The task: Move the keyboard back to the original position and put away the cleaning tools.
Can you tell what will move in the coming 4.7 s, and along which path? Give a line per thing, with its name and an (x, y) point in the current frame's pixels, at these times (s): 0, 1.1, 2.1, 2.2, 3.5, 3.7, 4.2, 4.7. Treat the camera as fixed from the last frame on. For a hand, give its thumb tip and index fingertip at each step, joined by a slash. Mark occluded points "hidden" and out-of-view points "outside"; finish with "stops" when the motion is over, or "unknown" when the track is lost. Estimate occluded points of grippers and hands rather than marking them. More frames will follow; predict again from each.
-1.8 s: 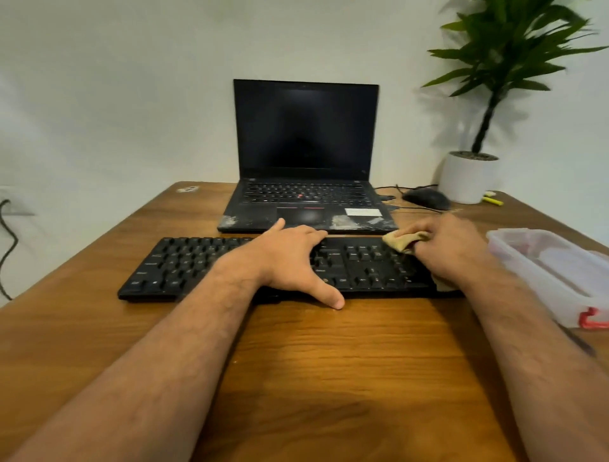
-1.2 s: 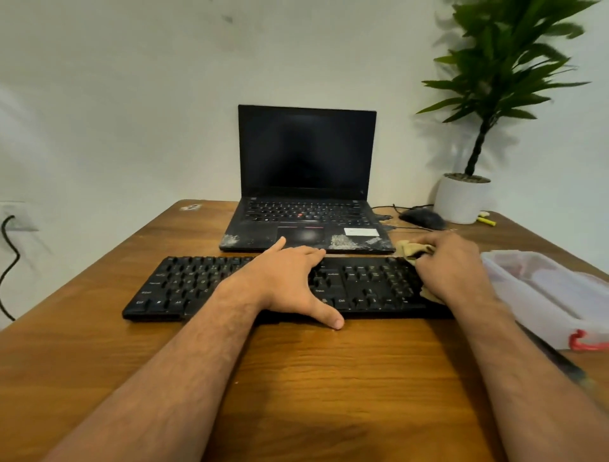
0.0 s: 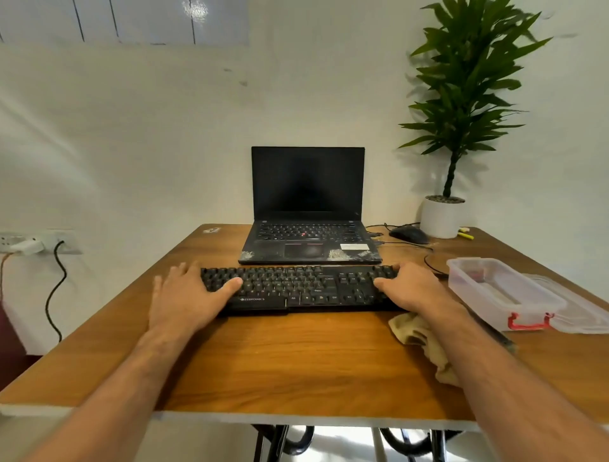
black external keyboard: (293, 288) (306, 262) stops
tan cleaning cloth: (423, 341) (423, 341) (423, 341) (423, 341) (382, 300) (364, 306) (346, 313) (337, 285)
left hand: (243, 274)/(201, 267) (273, 282)/(223, 251) (268, 281)/(219, 251) (268, 280)/(219, 250) (391, 269)/(376, 276) (388, 260)/(377, 256) (372, 256)/(361, 283) (352, 252)/(350, 264)
right hand: (373, 281)/(388, 276) (362, 289)/(381, 244) (373, 274)/(389, 245) (372, 274)/(389, 246) (397, 262)/(396, 261) (389, 256)/(384, 257) (377, 250)/(381, 247) (362, 283)/(353, 280)

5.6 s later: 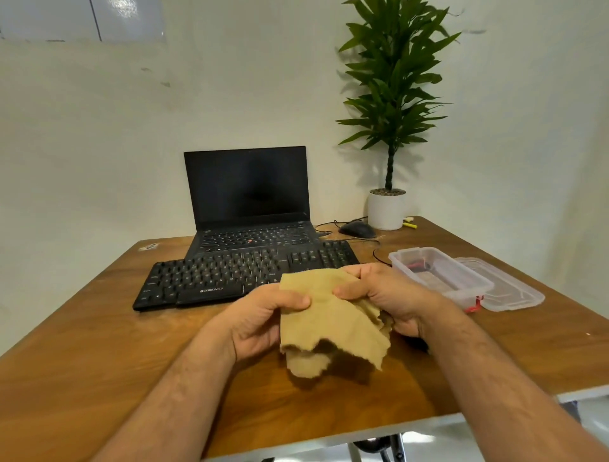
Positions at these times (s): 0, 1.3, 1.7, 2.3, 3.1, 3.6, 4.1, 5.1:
tan cleaning cloth: (329, 319) (390, 262) (424, 260) (417, 284) hidden hidden hidden hidden
black cleaning brush: (417, 341) (417, 341) (417, 341) (417, 341) (426, 317) (432, 274) (438, 274) (438, 274)
clear plastic lid: (502, 286) (502, 286) (502, 286) (502, 286) (502, 286) (502, 286) (493, 278) (462, 221)
left hand: (315, 309)/(321, 295) (371, 223)/(383, 230) (432, 241)/(420, 240) (426, 262)/(411, 263) (409, 259)/(403, 269) (413, 260)/(402, 258) (436, 263)/(403, 244) (420, 260)/(401, 245)
right hand: (335, 293)/(322, 289) (400, 246)/(406, 223) (441, 240)/(440, 234) (427, 279)/(424, 274) (405, 308)/(402, 285) (419, 267)/(425, 257) (487, 253)/(470, 247) (505, 227)/(500, 233)

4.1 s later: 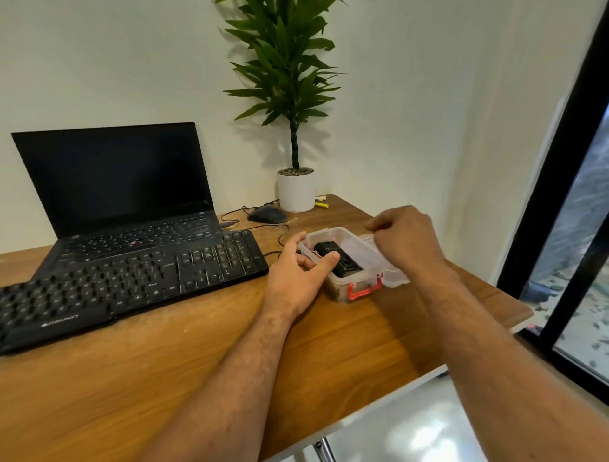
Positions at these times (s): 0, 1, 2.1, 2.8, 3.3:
clear plastic lid: (385, 259) (351, 203) (348, 248) (346, 251) (350, 254)
left hand: (333, 249)/(302, 230) (318, 248)/(300, 232) (316, 235)/(309, 244) (331, 239)/(310, 226) (332, 240)/(309, 228)
right hand: (381, 232)/(367, 227) (392, 205)/(388, 211) (370, 249)/(369, 248) (368, 280)/(360, 263) (363, 264)/(361, 264)

